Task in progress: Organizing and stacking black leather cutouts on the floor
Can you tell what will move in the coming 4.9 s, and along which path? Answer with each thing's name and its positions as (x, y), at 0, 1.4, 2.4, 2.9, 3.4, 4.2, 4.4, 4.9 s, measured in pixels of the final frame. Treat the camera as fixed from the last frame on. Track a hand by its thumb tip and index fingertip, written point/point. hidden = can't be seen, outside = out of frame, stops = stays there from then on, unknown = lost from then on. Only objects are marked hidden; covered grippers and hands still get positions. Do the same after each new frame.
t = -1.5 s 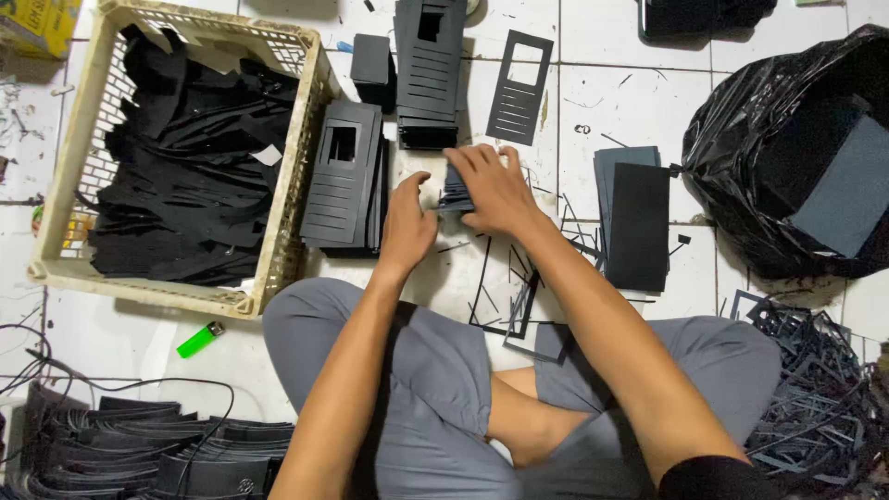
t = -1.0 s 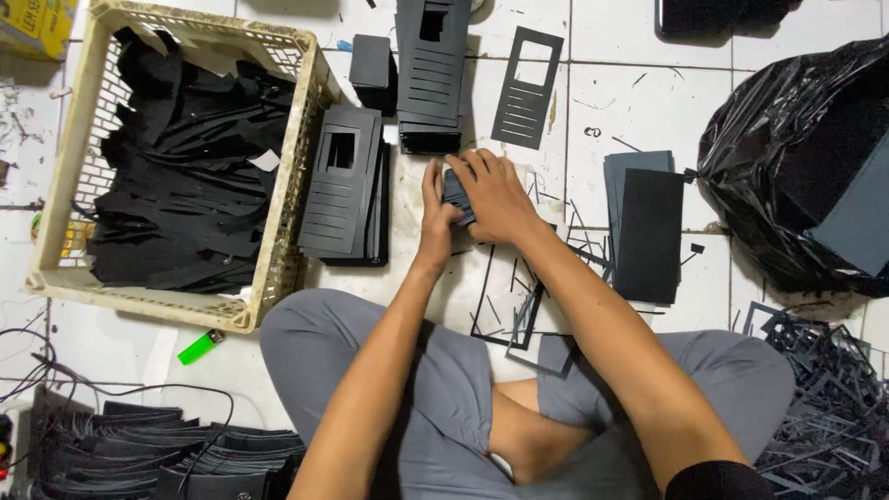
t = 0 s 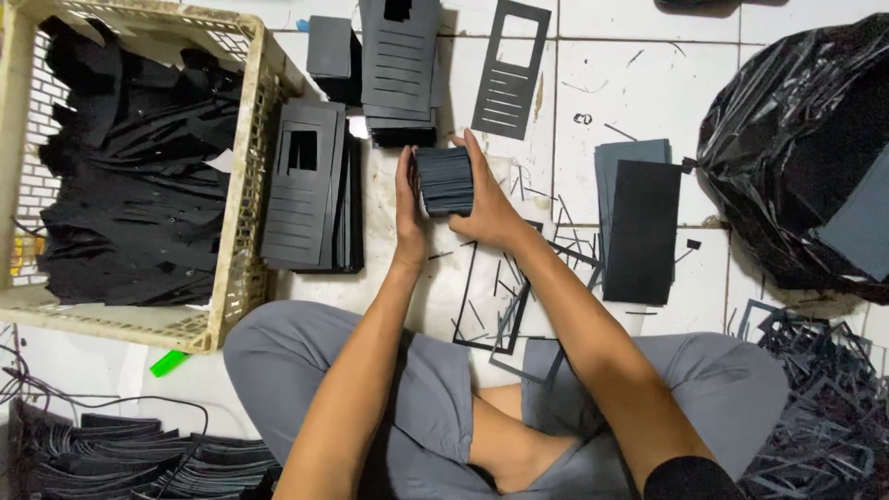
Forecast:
stack of small black leather rectangles: (444, 181) (465, 182) (459, 193) (467, 177) (362, 3) (354, 13) (362, 12) (363, 9)
left hand: (403, 185)/(410, 148) (472, 193)/(457, 147) (434, 194)/(432, 150) (472, 203)/(428, 143) (401, 160)/(414, 139) (430, 156)/(454, 135) stops
right hand: (453, 219)/(465, 129) (458, 216)/(475, 149) (447, 232)/(473, 161) (476, 209)/(481, 147) outside outside outside outside

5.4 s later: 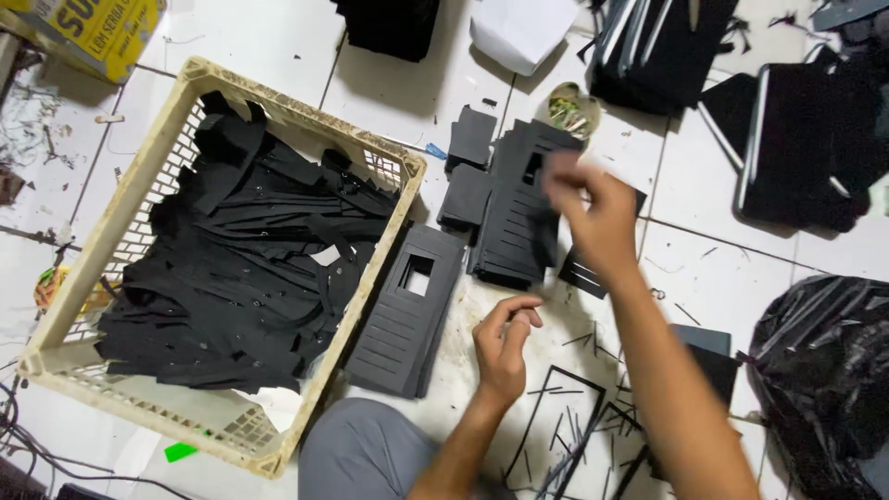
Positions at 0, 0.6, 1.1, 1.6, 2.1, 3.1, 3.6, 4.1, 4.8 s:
bunch of thin leather offcut frames: (567, 437) (553, 452) (549, 428) (564, 418) outside hidden hidden hidden hidden
left hand: (525, 318)/(543, 304) (518, 390)/(517, 370) (517, 404)/(511, 373) (545, 407)/(553, 373) outside/(706, 499) (490, 447)/(478, 415) (402, 379)/(374, 348) (390, 385)/(365, 358) (384, 396)/(363, 364)
right hand: (546, 193)/(548, 174) (598, 458)/(589, 444) (560, 444)/(554, 417) (573, 449)/(587, 410) outside/(614, 450) outside (406, 339)/(447, 325) (376, 329)/(419, 321) (364, 325)/(409, 318)

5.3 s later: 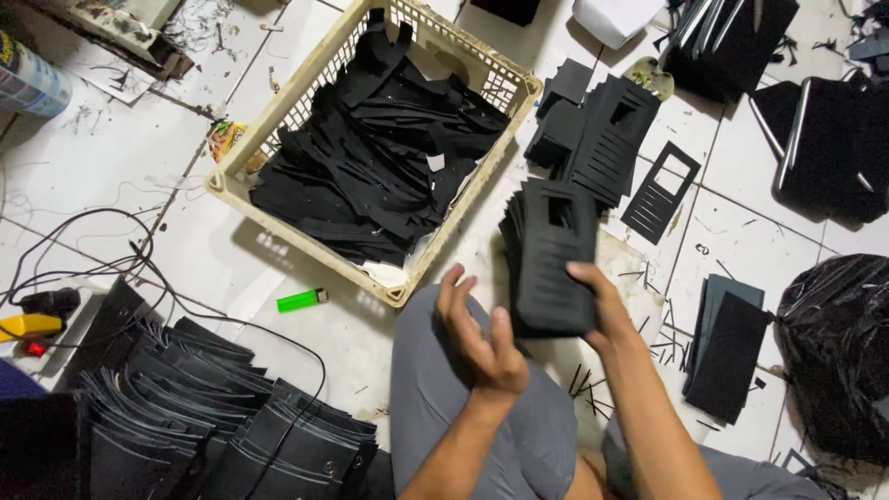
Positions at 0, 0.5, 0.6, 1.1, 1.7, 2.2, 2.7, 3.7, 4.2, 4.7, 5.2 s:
stack of slotted black leather panels: (551, 257) (414, 187) (371, 168) (314, 199) (305, 206) (336, 213) stops
stack of slotted black leather panels: (611, 142) (611, 142) (611, 142) (611, 142) (611, 142) (611, 142) (612, 155) (606, 154) (606, 151) (644, 225) (591, 280)
left hand: (503, 307)/(480, 275) (359, 228)/(313, 167) (285, 203)/(246, 146) (253, 271)/(251, 236) (321, 236)/(298, 216) (377, 233)/(343, 205) (590, 183)/(560, 182) (586, 176)/(560, 189) (570, 169)/(559, 186) (533, 184)/(554, 190) (601, 277)/(581, 234)
right hand: (577, 270)/(560, 265) (478, 213)/(452, 178) (441, 197)/(411, 153) (319, 212)/(339, 189) (295, 189)/(308, 163) (498, 174)/(499, 158) (634, 162)/(624, 187) (617, 149)/(596, 167) (614, 150)/(601, 167) (651, 264)/(652, 226) (600, 321)/(618, 259)

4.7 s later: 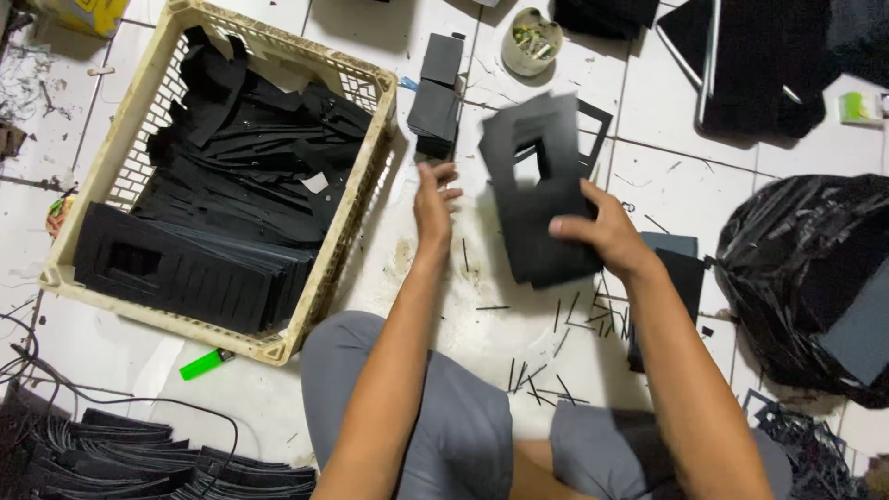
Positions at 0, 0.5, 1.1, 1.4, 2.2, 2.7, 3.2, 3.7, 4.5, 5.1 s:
stack of slotted black leather panels: (542, 190) (509, 261) (521, 260) (520, 256) (520, 249) (512, 248) (515, 242) (532, 247) (521, 259) (538, 280)
left hand: (420, 166)/(452, 165) (486, 268)/(465, 220) (479, 298)/(506, 221) (480, 290)/(507, 219) (446, 219)/(457, 187) (427, 215)/(453, 191) (425, 210)/(457, 195) (540, 294)/(535, 210) (476, 279)/(481, 206) (503, 258)/(476, 225)
right hand: (546, 238)/(550, 191) (518, 299)/(526, 231) (526, 296)/(530, 221) (518, 295)/(527, 219) (519, 298)/(581, 220) (521, 288)/(568, 221) (522, 279)/(566, 223) (530, 287)/(565, 230) (533, 289)/(558, 239) (573, 292)/(570, 286)

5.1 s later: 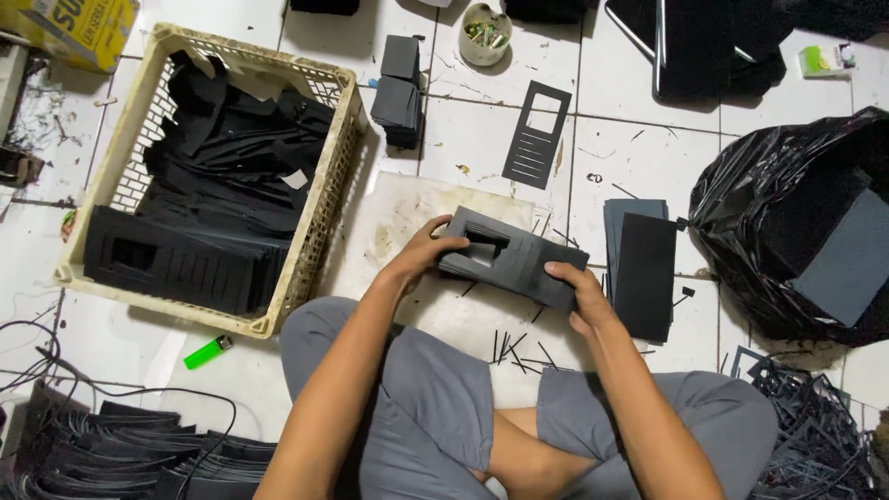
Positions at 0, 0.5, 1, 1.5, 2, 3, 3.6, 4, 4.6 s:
stack of slotted black leather panels: (513, 258) (476, 262) (171, 178) (181, 198) (210, 217) (189, 215) stops
left hand: (474, 239)/(453, 216) (436, 238)/(424, 199) (88, 171)/(108, 137) (115, 197)/(123, 178) (210, 201)/(204, 190) (482, 296)/(486, 272) (514, 347)/(527, 339) (480, 292)/(458, 248) (390, 185)/(372, 145)
right hand: (551, 267)/(552, 264) (512, 282)/(515, 273) (215, 193)/(232, 192) (205, 211)/(223, 221) (235, 221)/(272, 214) (524, 367)/(521, 345) (543, 340)/(532, 337) (520, 331)/(520, 316) (460, 186)/(470, 197)

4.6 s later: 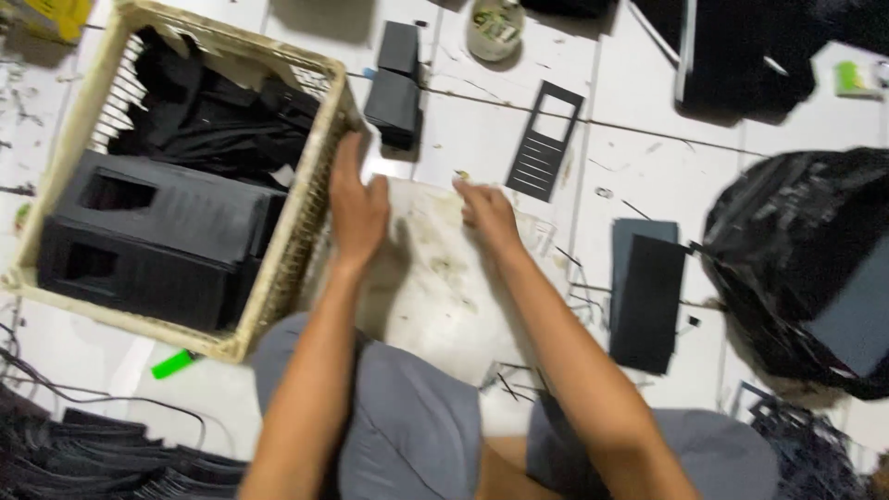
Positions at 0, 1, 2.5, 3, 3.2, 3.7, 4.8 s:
stack of small black leather rectangles: (399, 49) (399, 49) (399, 49) (399, 49) (399, 49) (399, 49) (404, 67)
stack of small black leather rectangles: (393, 106) (407, 112) (442, 128) (195, 116) (185, 148) (179, 143) (186, 152)
left hand: (380, 179)/(361, 134) (381, 98)/(391, 103) (402, 204)/(413, 197) (406, 190)/(418, 181) (413, 185)/(428, 182) (423, 196)/(431, 172) (402, 169)/(414, 156)
right hand: (457, 183)/(467, 192) (360, 85)/(413, 114) (419, 153)/(455, 99) (245, 129)/(122, 79) (181, 126)/(115, 132) (193, 121)/(100, 123) (370, 51)/(409, 53)

